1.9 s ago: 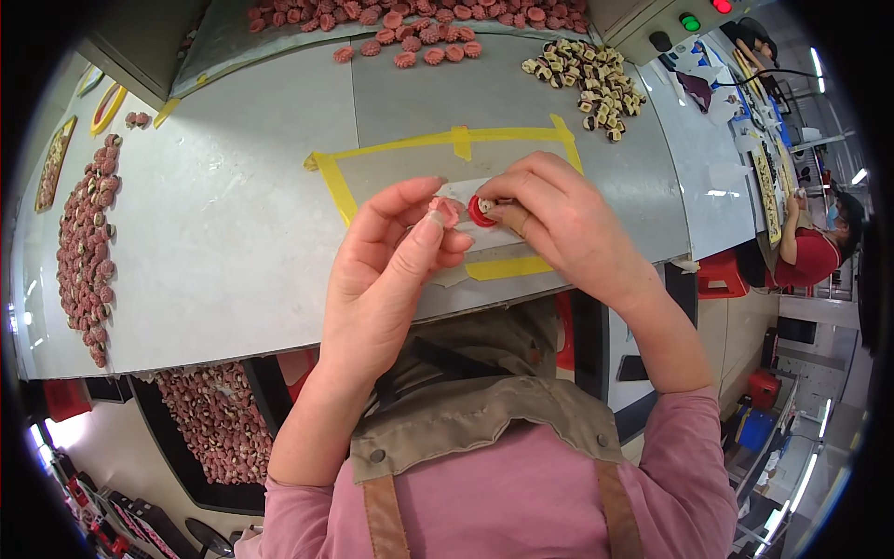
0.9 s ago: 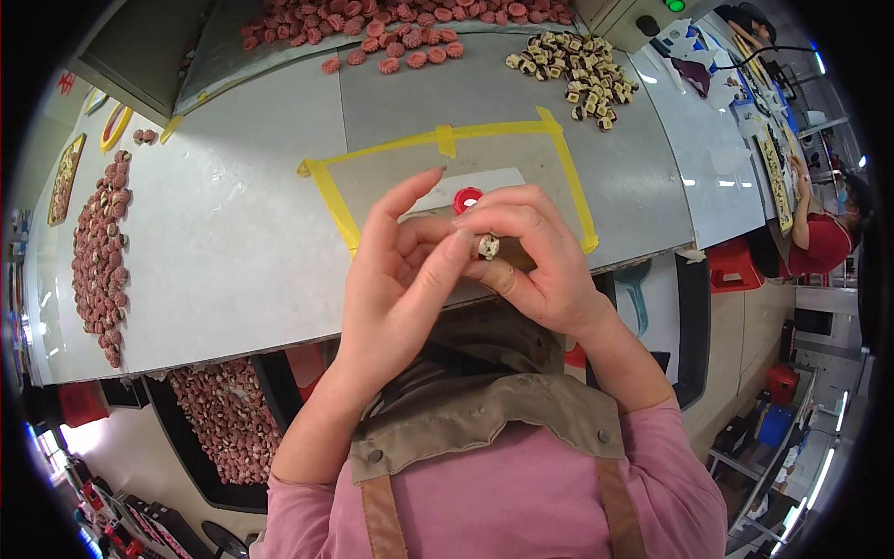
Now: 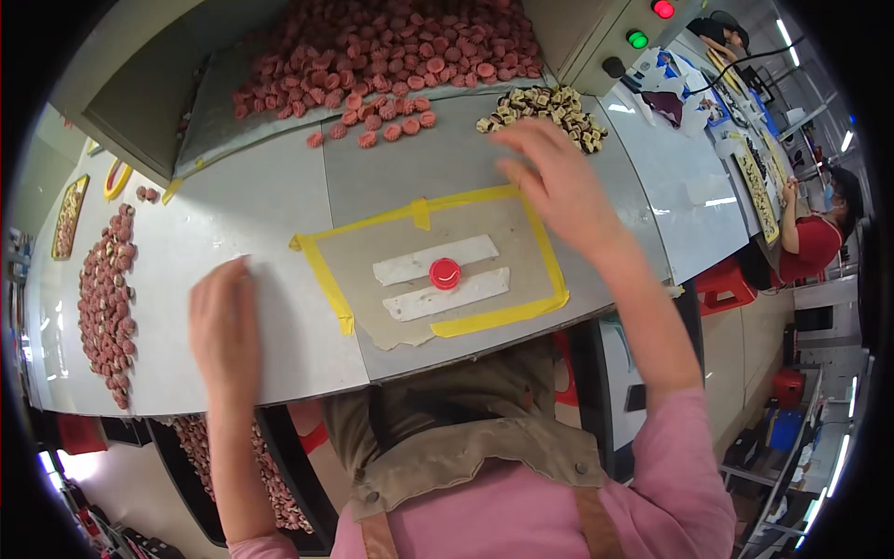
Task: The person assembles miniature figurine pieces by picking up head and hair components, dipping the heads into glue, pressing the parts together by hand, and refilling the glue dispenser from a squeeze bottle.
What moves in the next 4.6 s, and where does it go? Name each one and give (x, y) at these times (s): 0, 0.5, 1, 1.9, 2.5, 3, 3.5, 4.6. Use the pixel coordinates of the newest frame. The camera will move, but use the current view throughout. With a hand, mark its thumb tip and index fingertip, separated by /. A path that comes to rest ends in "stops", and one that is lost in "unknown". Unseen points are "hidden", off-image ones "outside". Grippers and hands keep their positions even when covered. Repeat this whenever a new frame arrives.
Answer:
cream and brown figurine head: (289, 335) (155, 350) stops
pink figurine hair piece: (282, 331) (151, 348) stops
cream and brown figurine head: hidden (499, 129) (530, 231) (478, 238) (439, 279) (430, 291) (459, 316) hidden
pink figurine hair piece: hidden hidden (357, 243) (389, 292) (394, 292) (419, 289) (450, 311) hidden
left hand: (247, 290)/(240, 265) (373, 156)/(371, 135) (348, 247)/(359, 224) (363, 298)/(388, 261) (377, 303)/(390, 266) (409, 303)/(416, 271) (439, 320)/(422, 263) (393, 173)/(392, 145)
right hand: (499, 173)/(495, 143) (503, 137)/(501, 120) (542, 238)/(530, 224) (494, 246)/(485, 231) (453, 283)/(445, 268) (441, 301)/(435, 277) (452, 334)/(450, 293) (545, 211)/(546, 194)

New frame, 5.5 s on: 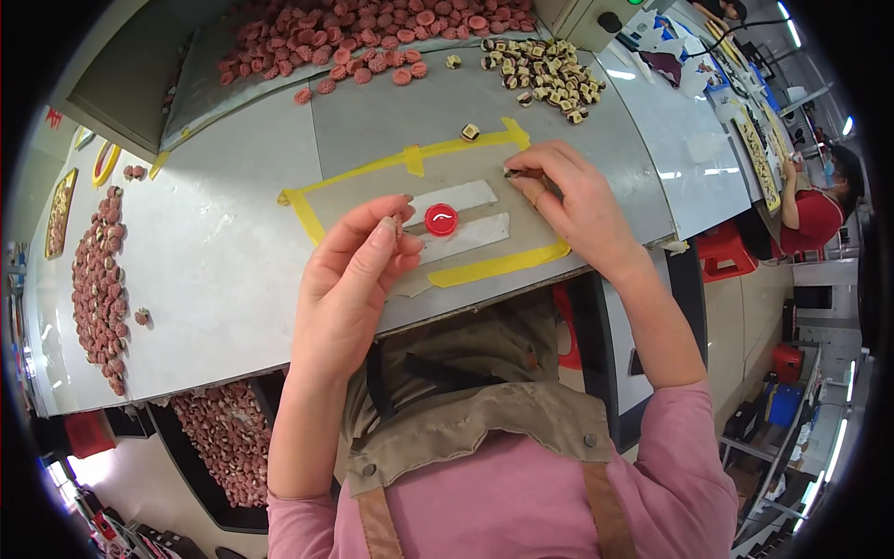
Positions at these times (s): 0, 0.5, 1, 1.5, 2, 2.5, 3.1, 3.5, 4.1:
cream and brown figurine head: (511, 173) (508, 177) (429, 220) (430, 223) (398, 227) (431, 251) (448, 255) (451, 256) hidden
pink figurine hair piece: (395, 224) (379, 230) (370, 230) (370, 228) (387, 224) (423, 245) (442, 246) (442, 251) hidden
left hand: (384, 227)/(397, 197) (351, 234)/(372, 200) (338, 237)/(363, 199) (343, 237)/(367, 202) (374, 236)/(390, 209) (410, 255)/(419, 232) (424, 251)/(425, 209) (464, 273)/(415, 194) (228, 221)/(217, 189)
right hand: (526, 185)/(520, 167) (526, 187)/(519, 169) (447, 224)/(438, 206) (446, 231)/(438, 215) (410, 243)/(406, 211) (432, 266)/(437, 237) (444, 277)/(453, 225) (446, 265)/(446, 237) (513, 149)/(504, 118)

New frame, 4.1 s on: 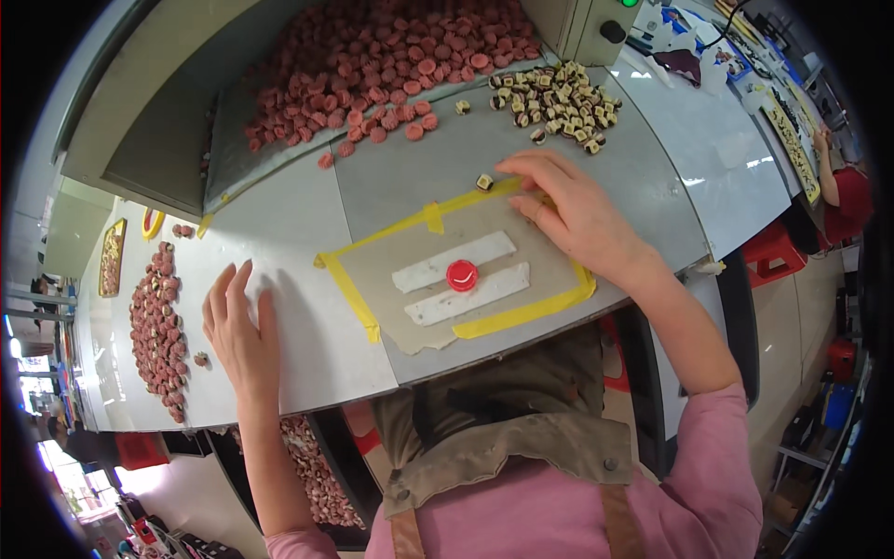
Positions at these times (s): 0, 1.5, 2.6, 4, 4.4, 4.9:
cream and brown figurine head: (485, 182) (459, 282) (427, 297) (212, 350) stops
pink figurine hair piece: hidden (409, 290) (419, 296) (207, 352) stops
cream and brown figurine head: (462, 106) (462, 106) (462, 106) (487, 108) (532, 220) (506, 222)
pink figurine hair piece: hidden (419, 142) (419, 142) hidden (365, 217) (376, 299)
left hand: (267, 290)/(254, 264) (359, 314)/(375, 277) (389, 330)/(381, 297) (440, 131)/(435, 117) (376, 223)/(377, 196) (383, 300)/(394, 262)
right hand: (517, 203)/(503, 174) (461, 292)/(449, 279) (410, 327)/(401, 301) (490, 121)/(477, 101) (545, 226)/(527, 210) (520, 229)/(507, 215)

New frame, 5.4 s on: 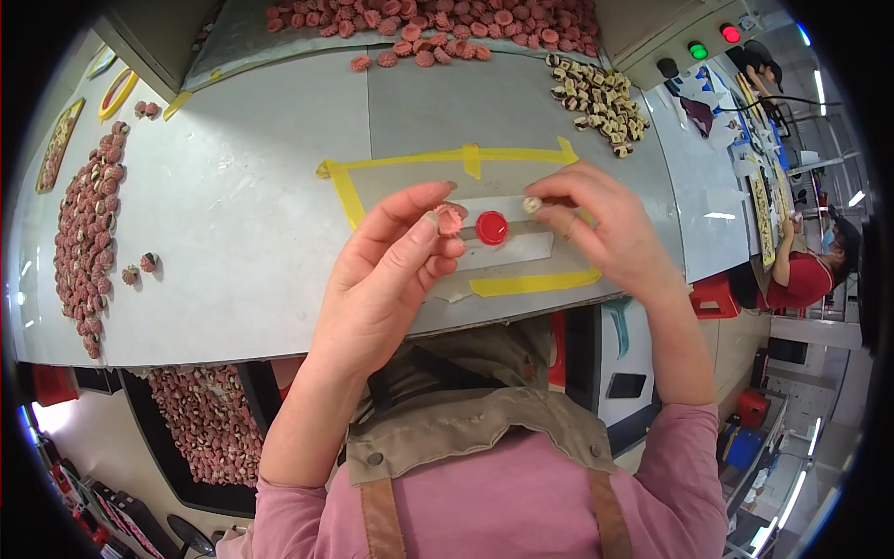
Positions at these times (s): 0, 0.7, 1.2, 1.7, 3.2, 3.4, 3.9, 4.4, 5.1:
cream and brown figurine head: (532, 204) (500, 219) (495, 233) (497, 257) (142, 230) stops
pink figurine hair piece: (447, 219) (465, 226) (487, 230) (491, 253) (138, 226) stops
cream and brown figurine head: hidden hidden hidden hidden (592, 193) (582, 192) (511, 234) (544, 230) (552, 274)
pink figurine hair piece: hidden hidden hidden hidden (486, 234) (490, 229) (484, 234) (510, 244) (546, 269)
left hand: (422, 223)/(444, 188) (452, 234)/(461, 198) (485, 240)/(491, 211) (524, 274)/(489, 190) (450, 229)/(451, 204) (448, 218)/(465, 191) (444, 231)/(458, 189) (469, 236)/(475, 208) (506, 274)/(479, 193)
right hand: (548, 214)/(539, 196) (517, 229)/(507, 213) (506, 253)/(509, 224) (500, 264)/(513, 243) (580, 193)/(573, 178) (575, 194)/(571, 181) (504, 236)/(512, 219) (523, 235)/(524, 215) (496, 291)/(505, 252)

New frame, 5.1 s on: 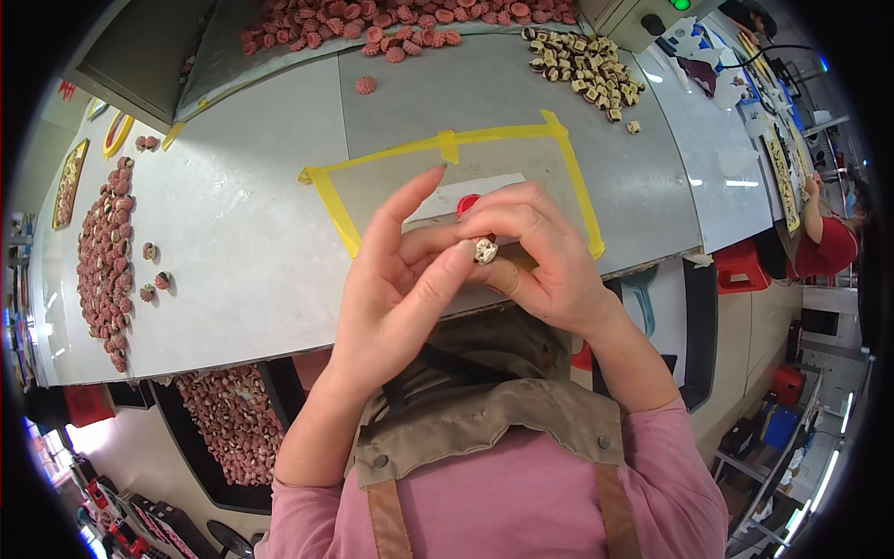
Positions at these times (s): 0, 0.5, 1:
cream and brown figurine head: (485, 250) (425, 230) (135, 228)
pink figurine hair piece: (474, 246) (417, 226) (131, 225)
left hand: (468, 258)/(439, 178) (401, 244)/(394, 199) (335, 103)/(333, 72)
right hand: (466, 276)/(470, 234) (515, 228)/(518, 190) (626, 121)/(630, 109)

